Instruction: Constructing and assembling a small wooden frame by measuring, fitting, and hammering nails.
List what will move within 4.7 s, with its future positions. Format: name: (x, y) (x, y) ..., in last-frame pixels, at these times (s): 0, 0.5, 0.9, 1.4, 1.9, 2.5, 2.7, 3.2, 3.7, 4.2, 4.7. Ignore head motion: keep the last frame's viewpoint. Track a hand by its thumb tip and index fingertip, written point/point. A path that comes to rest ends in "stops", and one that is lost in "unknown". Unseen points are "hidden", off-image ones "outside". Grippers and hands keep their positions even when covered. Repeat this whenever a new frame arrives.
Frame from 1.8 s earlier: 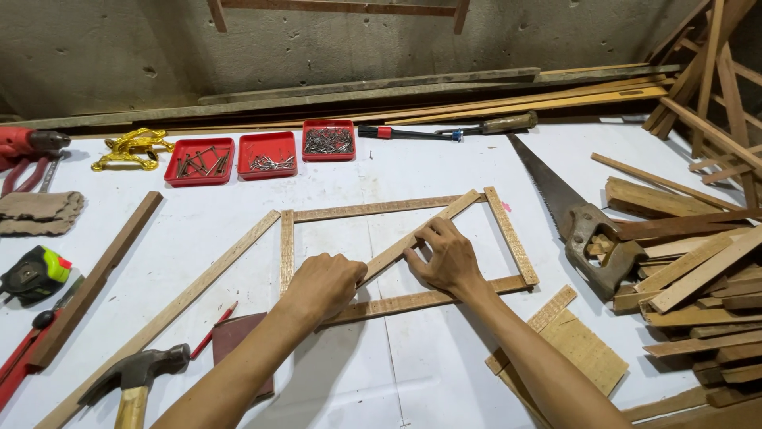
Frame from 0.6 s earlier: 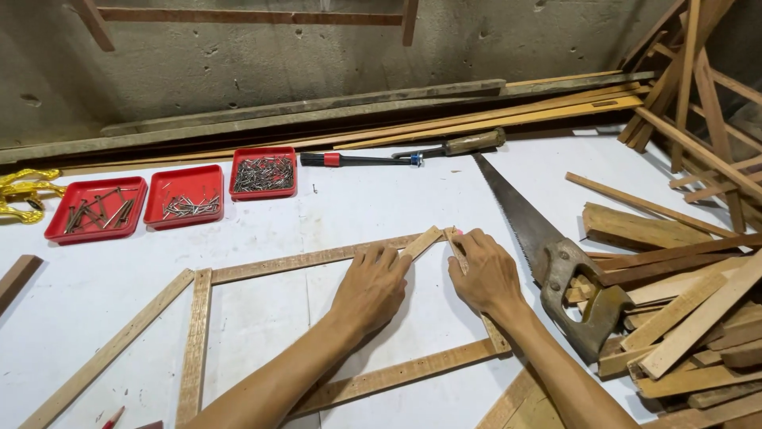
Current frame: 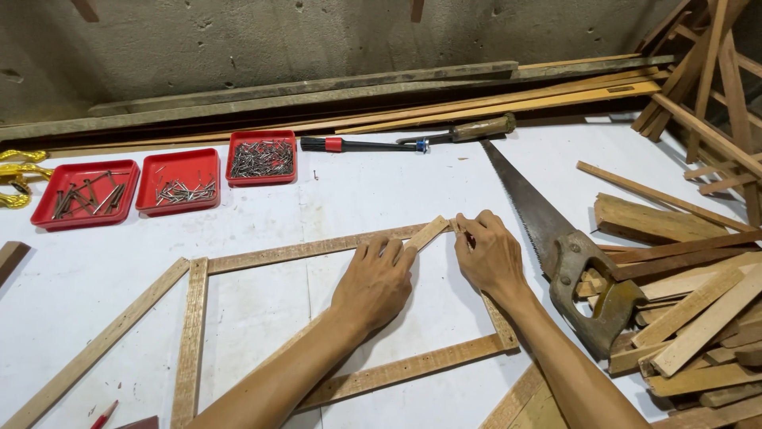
light wooden brace strip: (337, 305) (336, 303) (338, 302) (349, 299) (349, 285) stops
black and neon yellow tape measure: outside outside outside outside outside outside outside outside outside (63, 409) outside
left hand: (404, 275)/(407, 249) (392, 266)/(408, 247) (396, 268)/(404, 255) (387, 305)/(392, 273) outside/(139, 415) outside outside outside outside outside/(29, 420) outside
right hand: (461, 236)/(461, 219) (460, 236)/(461, 215) (461, 234)/(462, 224) (449, 262)/(451, 237) (230, 358)/(225, 328) outside outside outside outside (46, 414)/(94, 388) (360, 325)/(365, 323)

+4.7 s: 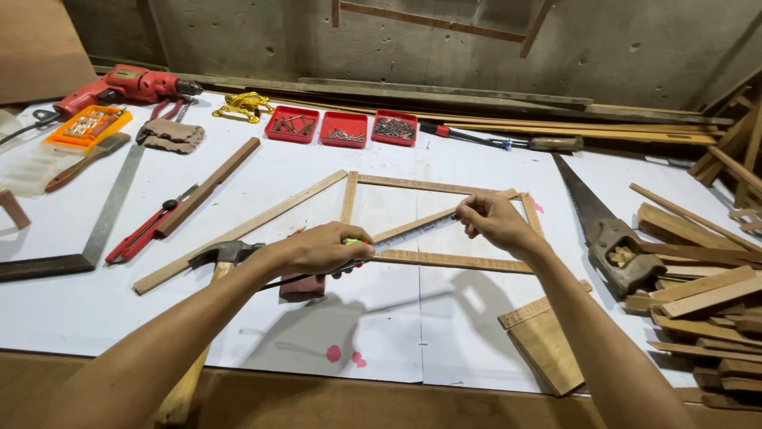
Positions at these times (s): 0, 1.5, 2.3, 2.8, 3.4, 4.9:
black and neon yellow tape measure: (350, 250) (413, 229) (412, 231) (411, 232) (352, 250) (342, 247)
left hand: (373, 251)/(369, 259) (438, 204)/(429, 224) (435, 203)/(429, 222) (434, 201)/(431, 222) (381, 209)/(366, 233) (365, 212)/(356, 235)
right hand: (458, 211)/(458, 217) (493, 181)/(492, 199) (479, 191)/(482, 188) (474, 196)/(479, 190) (458, 201)/(475, 201) (475, 196)/(479, 198)

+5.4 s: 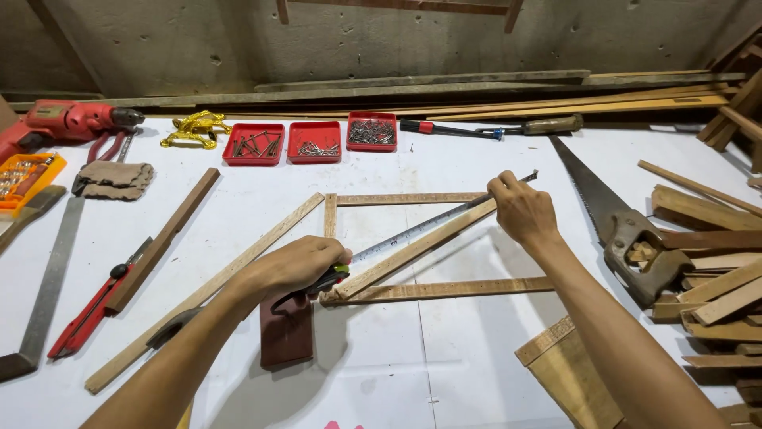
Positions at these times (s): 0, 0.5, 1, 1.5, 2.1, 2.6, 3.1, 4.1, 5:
black and neon yellow tape measure: (326, 275) (274, 272) (271, 276) (248, 288) (337, 279) (413, 217) (398, 190) (317, 238) (269, 312)
left hand: (343, 253)/(339, 277) (291, 253)/(293, 274) (286, 262)/(286, 281) (257, 273)/(246, 296) (350, 275)/(347, 290) (437, 221)/(422, 219) (415, 190)/(410, 196) (331, 234)/(332, 243) (287, 333)/(284, 321)
right hand: (495, 188)/(498, 192) (451, 218)/(460, 222) (416, 274)/(419, 269) (444, 269)/(451, 272) (419, 273)/(424, 286) (486, 217)/(483, 221) (474, 186)/(471, 193) (384, 228)/(387, 229) (380, 281)/(383, 279)

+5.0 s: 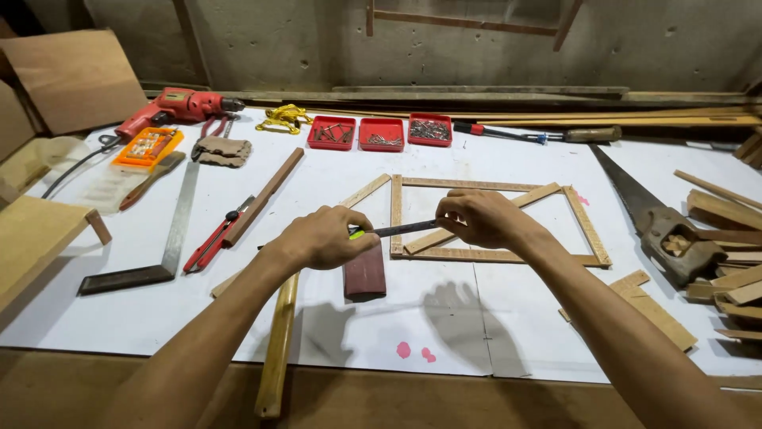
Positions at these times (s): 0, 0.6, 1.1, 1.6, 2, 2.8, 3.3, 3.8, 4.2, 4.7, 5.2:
black and neon yellow tape measure: (354, 236) (347, 229) (391, 202) (478, 186) (492, 183) (497, 183) (499, 184) (482, 177) (391, 187) (315, 225) (317, 228)
left hand: (375, 243)/(367, 242) (368, 219)/(360, 231) (409, 186)/(401, 200) (497, 178)/(483, 189) (515, 172)/(499, 185) (517, 176)/(499, 187) (517, 177)/(498, 189) (505, 166)/(487, 181) (416, 178)/(399, 191) (337, 216)/(334, 228) (338, 220)/(334, 231)
right hand: (443, 221)/(445, 222) (435, 187)/(435, 189) (463, 170)/(463, 175) (565, 178)/(565, 183) (587, 176)/(586, 177) (579, 181)/(577, 178) (579, 181)/(576, 178) (571, 177)/(569, 173) (491, 187)/(489, 183) (423, 218)/(420, 211) (424, 224)/(424, 224)

